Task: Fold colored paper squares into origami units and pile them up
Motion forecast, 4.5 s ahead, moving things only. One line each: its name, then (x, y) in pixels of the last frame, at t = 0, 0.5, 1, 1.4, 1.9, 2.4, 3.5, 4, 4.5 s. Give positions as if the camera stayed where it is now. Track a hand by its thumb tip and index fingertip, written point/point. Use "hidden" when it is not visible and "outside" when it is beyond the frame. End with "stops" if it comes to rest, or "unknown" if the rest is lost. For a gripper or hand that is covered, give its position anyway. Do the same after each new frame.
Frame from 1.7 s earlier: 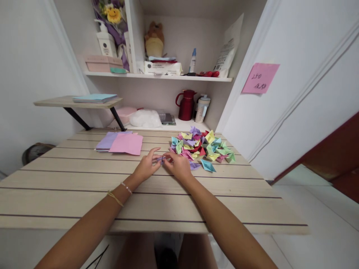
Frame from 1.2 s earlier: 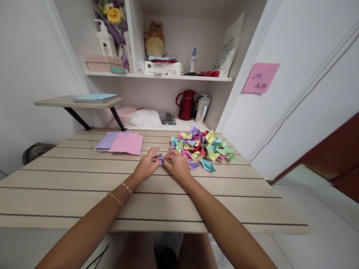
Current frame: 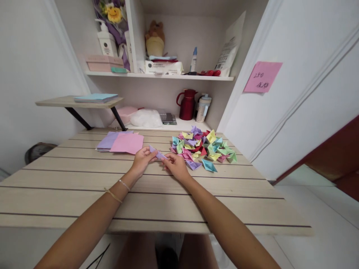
purple origami boat: (158, 154) (175, 137) (204, 141) (203, 143) (201, 147) stops
pink origami paper: (128, 143) (128, 143) (127, 143) (138, 140) (159, 156) (163, 150) (158, 148) (160, 149) (160, 146)
left hand: (157, 153)/(155, 151) (149, 147)/(147, 145) (136, 155)/(138, 146) (137, 147)/(141, 145) (161, 161)/(158, 155) (156, 155)/(151, 143) (156, 154)/(155, 155) (162, 160)/(163, 159) (158, 155)/(158, 156)
right hand: (163, 159)/(161, 159) (185, 145)/(183, 144) (208, 141)/(208, 142) (190, 146)/(192, 136) (166, 163)/(164, 153) (172, 153)/(174, 151) (164, 167)/(164, 151) (169, 155)/(172, 154) (168, 156)/(169, 153)

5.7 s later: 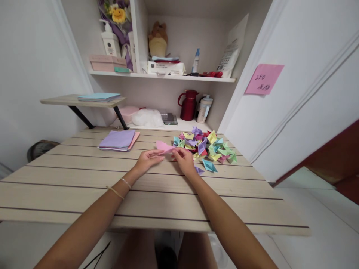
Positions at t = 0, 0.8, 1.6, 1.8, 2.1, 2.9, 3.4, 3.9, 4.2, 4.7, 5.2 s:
pink origami paper: (164, 148) (164, 151) (163, 154) (165, 155) (165, 158) (163, 165) (163, 155) (165, 157) (166, 159) (163, 165) (166, 155)
left hand: (163, 160)/(163, 152) (160, 154)/(160, 155) (158, 152)/(160, 153) (158, 152)/(160, 153) (160, 154)/(162, 157) (162, 158)/(162, 155) (162, 159)/(162, 150) (162, 160)/(162, 153) (164, 161)/(164, 155) (163, 158)/(163, 153) (161, 156)/(158, 156)
right hand: (173, 152)/(171, 152) (172, 154)/(169, 156) (169, 157)/(169, 159) (169, 156)/(168, 155) (169, 160)/(167, 150) (171, 164)/(162, 157) (165, 162)/(167, 148) (169, 156)/(166, 154) (171, 154)/(171, 150) (166, 159)/(168, 155) (169, 156)/(169, 148)

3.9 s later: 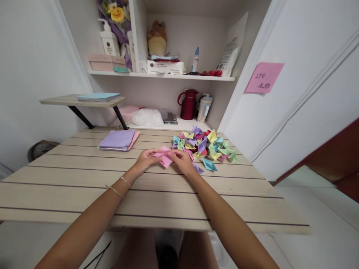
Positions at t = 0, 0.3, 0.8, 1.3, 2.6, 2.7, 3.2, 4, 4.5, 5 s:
pink origami paper: (165, 156) (167, 159) (163, 165) (166, 155) (166, 152) (165, 152) (166, 154) stops

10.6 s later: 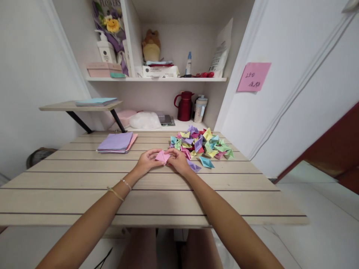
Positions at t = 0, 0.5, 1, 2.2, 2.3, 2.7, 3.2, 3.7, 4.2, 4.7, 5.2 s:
pink origami paper: (163, 157) (162, 155) (161, 157) (165, 150) (164, 149) (159, 149) (160, 156) (163, 155) (163, 160) stops
left hand: (163, 165)/(162, 151) (162, 159)/(162, 151) (158, 155)/(157, 152) (161, 157)/(159, 156) (161, 157)/(160, 156) (158, 153)/(156, 149) (157, 154)/(157, 152) (161, 155)/(161, 157) (163, 159)/(163, 156) (161, 156)/(161, 156) (161, 157)/(162, 157)
right hand: (168, 161)/(166, 155) (164, 164)/(160, 151) (162, 162)/(159, 158) (168, 151)/(168, 153) (168, 152)/(168, 150) (165, 156)/(162, 155) (164, 159)/(162, 152) (166, 153)/(166, 156) (165, 155)/(165, 155) (165, 158)/(163, 150) (167, 160)/(164, 152)

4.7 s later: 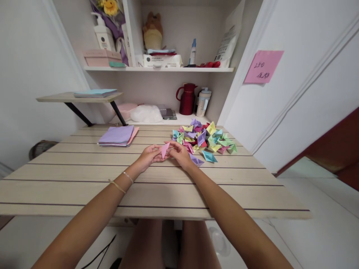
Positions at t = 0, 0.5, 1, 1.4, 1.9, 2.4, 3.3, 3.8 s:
left hand: (163, 150)/(163, 150) (163, 150)/(163, 150) (162, 151)/(165, 148) (165, 153)/(166, 152) (165, 155)/(168, 154) stops
right hand: (168, 151)/(165, 143) (169, 153)/(166, 146) (168, 153)/(162, 150) (166, 151)/(165, 148) (168, 151)/(166, 151) (169, 153)/(168, 152) (167, 154)/(165, 153) (167, 153)/(166, 154)

